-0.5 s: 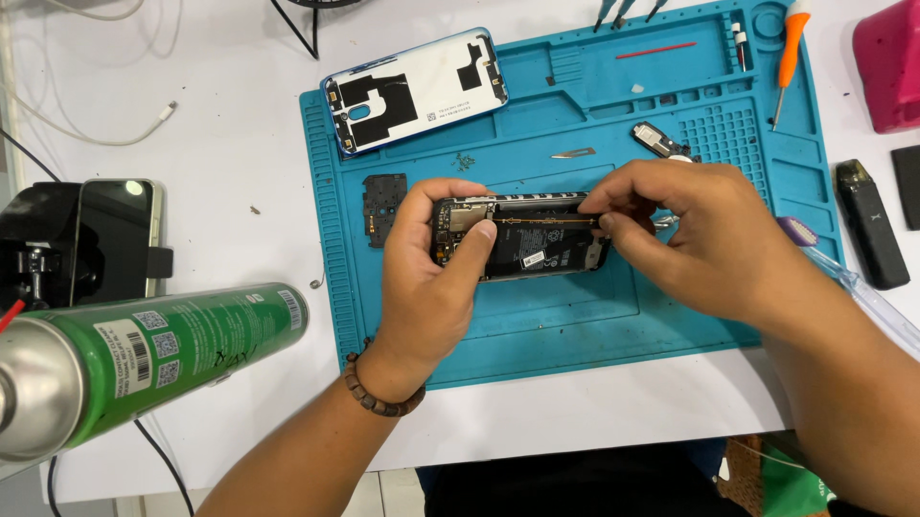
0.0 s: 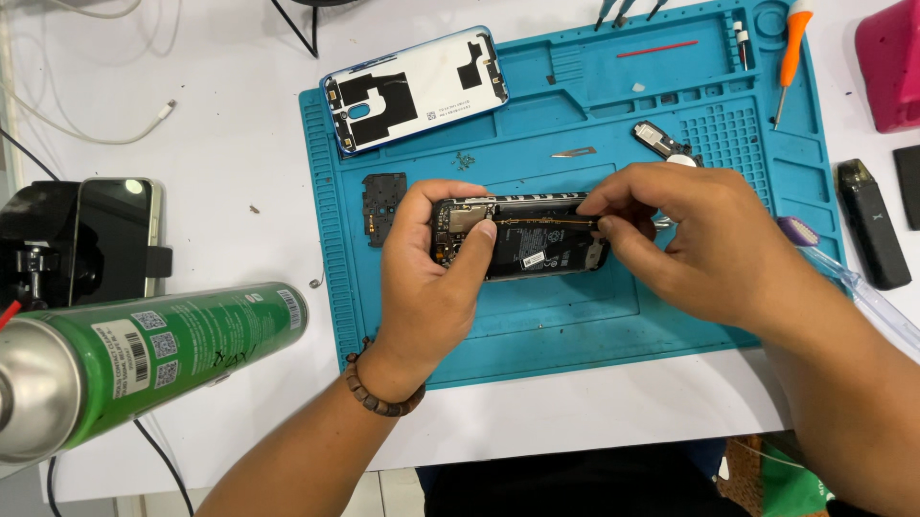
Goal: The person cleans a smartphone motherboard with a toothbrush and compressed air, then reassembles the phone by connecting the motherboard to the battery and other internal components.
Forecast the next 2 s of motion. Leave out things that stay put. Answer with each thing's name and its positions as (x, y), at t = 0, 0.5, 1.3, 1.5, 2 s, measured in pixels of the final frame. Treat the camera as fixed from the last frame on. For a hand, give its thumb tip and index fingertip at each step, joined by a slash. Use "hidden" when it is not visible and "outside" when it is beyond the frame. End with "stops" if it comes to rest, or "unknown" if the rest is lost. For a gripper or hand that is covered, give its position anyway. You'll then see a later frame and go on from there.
opened black smartphone with exposed battery: (522, 237) (516, 240) (571, 261) (561, 287) (549, 299)
left hand: (485, 222)/(482, 200) (479, 225)/(474, 207) (515, 241)/(517, 219) (533, 261)/(538, 234) (529, 265)/(531, 261)
right hand: (615, 227)/(585, 216) (603, 234)/(587, 218) (608, 230)/(601, 192) (578, 270)/(564, 231) (558, 300)/(554, 247)

